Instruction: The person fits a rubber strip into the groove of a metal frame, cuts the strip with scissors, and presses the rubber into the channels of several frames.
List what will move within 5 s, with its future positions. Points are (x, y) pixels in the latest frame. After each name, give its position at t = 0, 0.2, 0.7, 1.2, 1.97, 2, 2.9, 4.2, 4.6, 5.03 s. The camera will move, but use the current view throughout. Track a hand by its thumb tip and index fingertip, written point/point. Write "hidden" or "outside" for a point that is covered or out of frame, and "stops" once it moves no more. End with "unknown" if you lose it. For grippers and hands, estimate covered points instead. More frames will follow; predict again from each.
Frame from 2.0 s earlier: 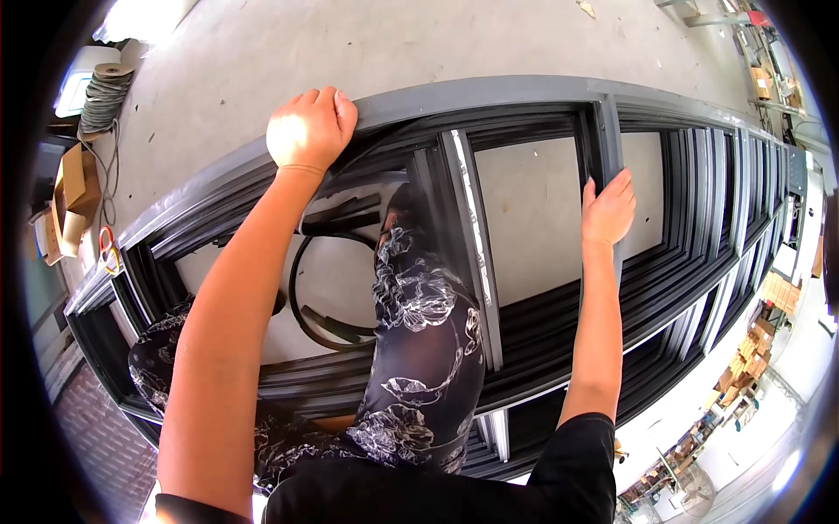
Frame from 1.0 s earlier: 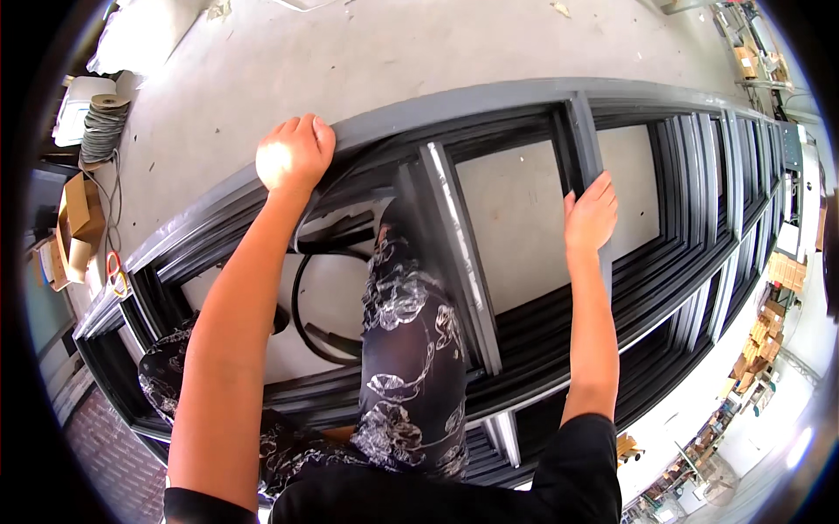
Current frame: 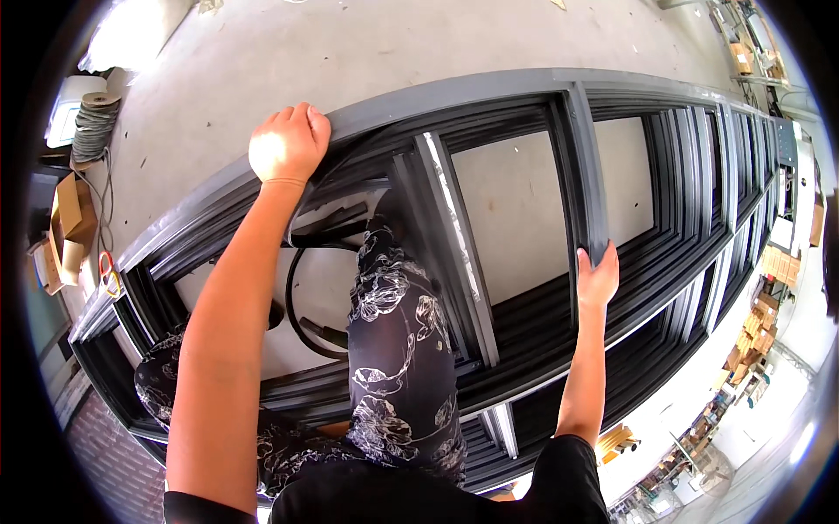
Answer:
black rubber strip: (330, 166) (330, 166) (330, 166) (330, 166) (330, 166) (330, 166) (330, 166) (330, 166) (360, 161) (307, 182)
left hand: (313, 110)/(307, 125) (311, 106)/(305, 120) (281, 300)/(271, 288) (293, 367)/(301, 358) (279, 458)/(282, 438) (279, 456)/(283, 436) (291, 443)/(290, 415) outside (145, 362)/(147, 347) (178, 323)/(187, 320)
right hand: (583, 251)/(611, 241) (580, 248)/(607, 239) (583, 247)/(610, 236) (586, 261)/(622, 244) (565, 102)/(586, 103) (564, 101)/(586, 102) (552, 100)/(587, 101) (589, 289)/(602, 272) (370, 221)/(378, 202) (261, 196)/(266, 189)

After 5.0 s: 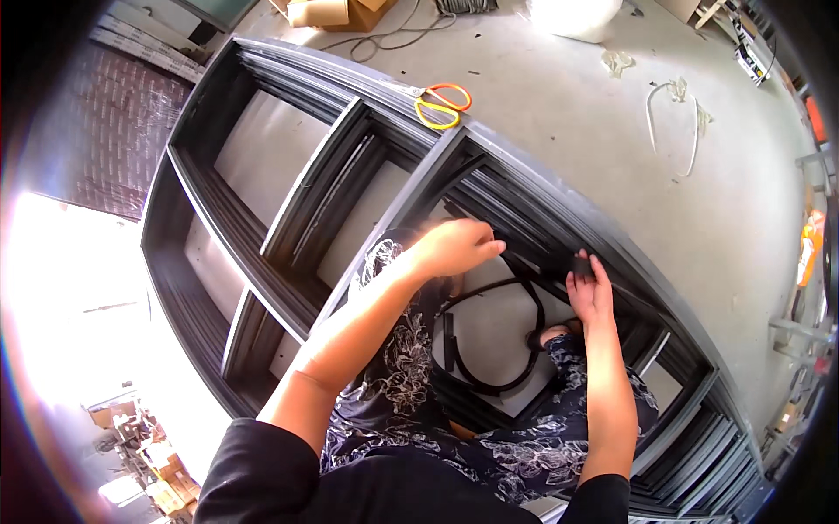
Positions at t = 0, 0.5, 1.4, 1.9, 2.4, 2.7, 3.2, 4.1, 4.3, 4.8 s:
black rubber strip: (577, 265) (555, 221) (546, 213) (550, 207) (549, 209) (547, 206) (547, 208) (540, 202) (539, 199) (551, 205)
left hand: (498, 247)/(485, 247) (534, 195)/(529, 197) (483, 171)/(476, 162) (507, 159)/(500, 175) (516, 173)/(506, 178) (513, 173)/(503, 177) (512, 176)/(501, 177) (487, 153)/(488, 157) (483, 151)/(488, 156) (490, 173)/(492, 162)
right hand: (592, 258)/(592, 257) (574, 220)/(564, 223) (550, 203)/(560, 199) (547, 210)/(557, 216) (549, 216)/(555, 209) (549, 215)/(555, 208) (548, 216)/(554, 209) (533, 200)/(543, 209) (534, 195)/(539, 200) (517, 175)/(532, 154)

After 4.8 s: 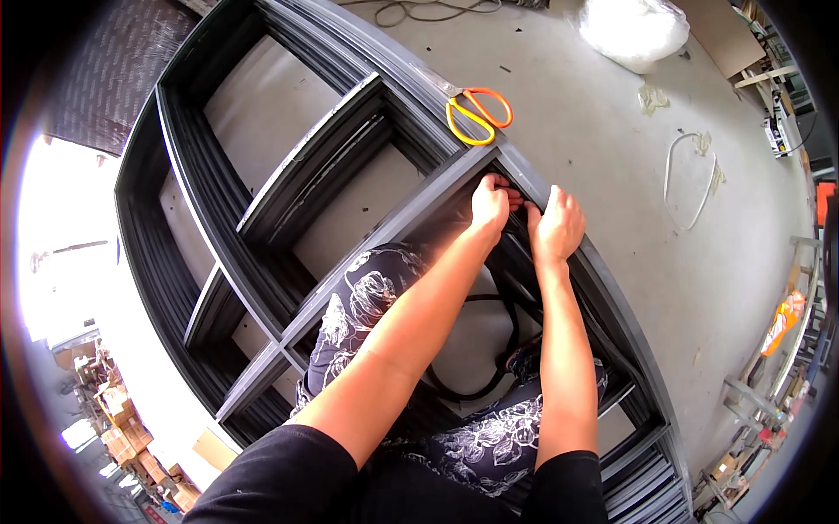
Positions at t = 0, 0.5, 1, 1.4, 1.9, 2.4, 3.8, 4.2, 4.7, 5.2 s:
black rubber strip: (557, 242) (553, 236) (556, 244) (545, 239) (564, 271) (562, 272) (572, 278) (574, 279) (581, 289) (587, 299)
left hand: (505, 195)/(509, 183) (498, 203)/(508, 189) (503, 209)/(508, 192) (505, 205)/(511, 189) (532, 219)/(531, 218) (542, 221)/(536, 226) (559, 250)/(574, 225) (569, 268)/(587, 245) (575, 276)/(590, 256) (589, 294)/(605, 277)
right hand: (533, 206)/(555, 191) (516, 188)/(544, 188) (505, 177)/(535, 177) (544, 214)/(564, 193) (595, 300)/(577, 304) (592, 299)/(585, 300) (593, 299)/(587, 293) (591, 299)/(586, 294) (604, 320)/(601, 315) (610, 330)/(603, 326)

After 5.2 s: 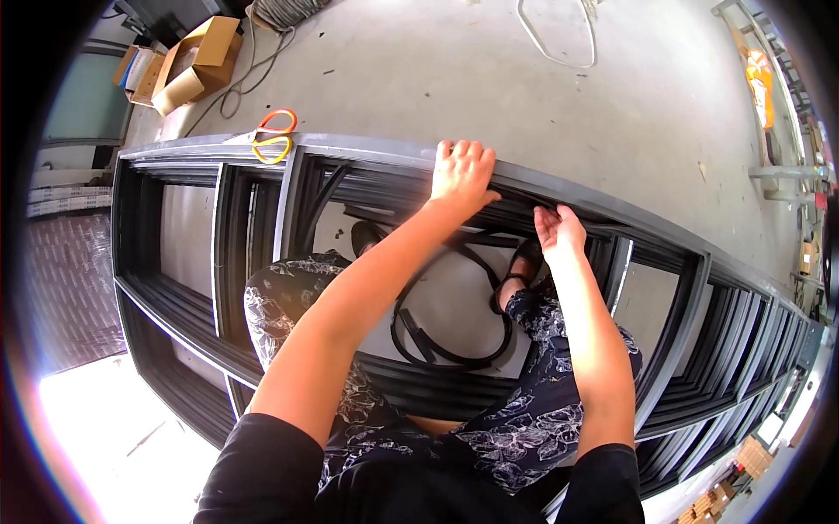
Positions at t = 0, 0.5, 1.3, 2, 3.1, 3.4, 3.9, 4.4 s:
black rubber strip: (518, 194) (526, 197) (548, 204) (569, 209) (481, 192) stops
left hand: (494, 188)/(490, 161) (517, 193)/(515, 169) (546, 200)/(547, 178) (568, 208)/(570, 185) (460, 181)/(470, 150) (353, 165)/(361, 135) (384, 172)/(375, 137) (400, 170)/(380, 137)
right hand: (560, 205)/(550, 206) (555, 204)/(550, 207) (569, 203)/(562, 209) (586, 214)/(579, 214) (621, 227)/(635, 201) (630, 230)/(642, 205) (584, 215)/(605, 186) (588, 215)/(606, 181)

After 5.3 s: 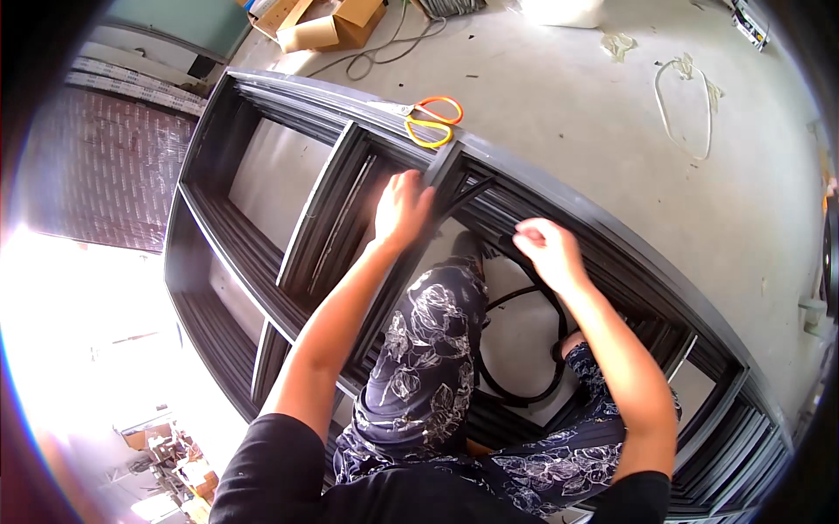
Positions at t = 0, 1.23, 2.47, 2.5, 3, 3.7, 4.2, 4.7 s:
black rubber strip: (448, 210) (469, 217) (454, 201) (454, 201) (458, 197) (459, 207) (431, 210) (424, 221)
left hand: (431, 189)/(418, 177) (463, 162)/(428, 165) (454, 176)/(425, 169) (454, 175)/(425, 169) (455, 172)/(424, 167) (460, 177)/(433, 171) (442, 189)/(420, 179) (427, 221)/(404, 181)
right hand: (520, 238)/(525, 228) (459, 220)/(463, 231) (435, 201)/(443, 207) (435, 201)/(444, 207) (435, 207)/(445, 210) (438, 215)/(444, 220) (514, 313)/(534, 310) (528, 287)/(544, 281)

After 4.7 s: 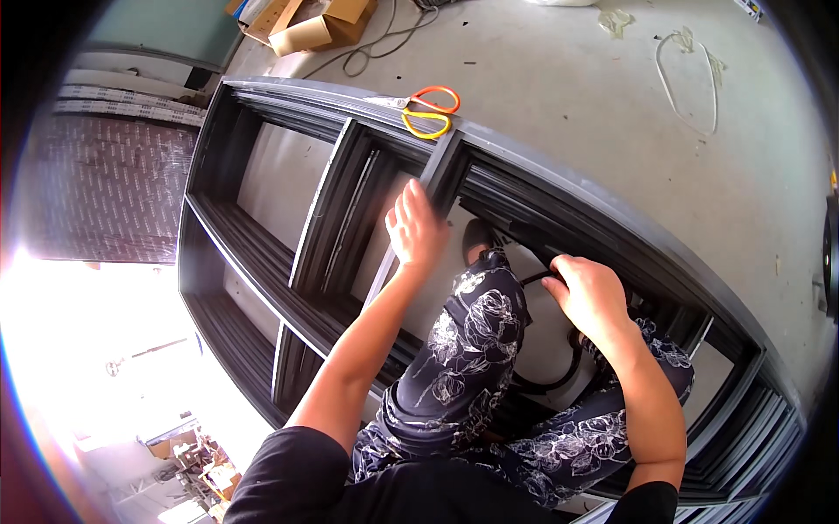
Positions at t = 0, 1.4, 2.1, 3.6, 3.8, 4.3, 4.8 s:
left hand: (441, 217)/(415, 180) (419, 216)/(400, 177) (405, 236)/(389, 204) (435, 198)/(407, 196) (437, 189)/(410, 189) (415, 223)/(395, 195) (403, 235)/(387, 211)
right hand: (548, 282)/(563, 276) (541, 304)/(559, 294) stops

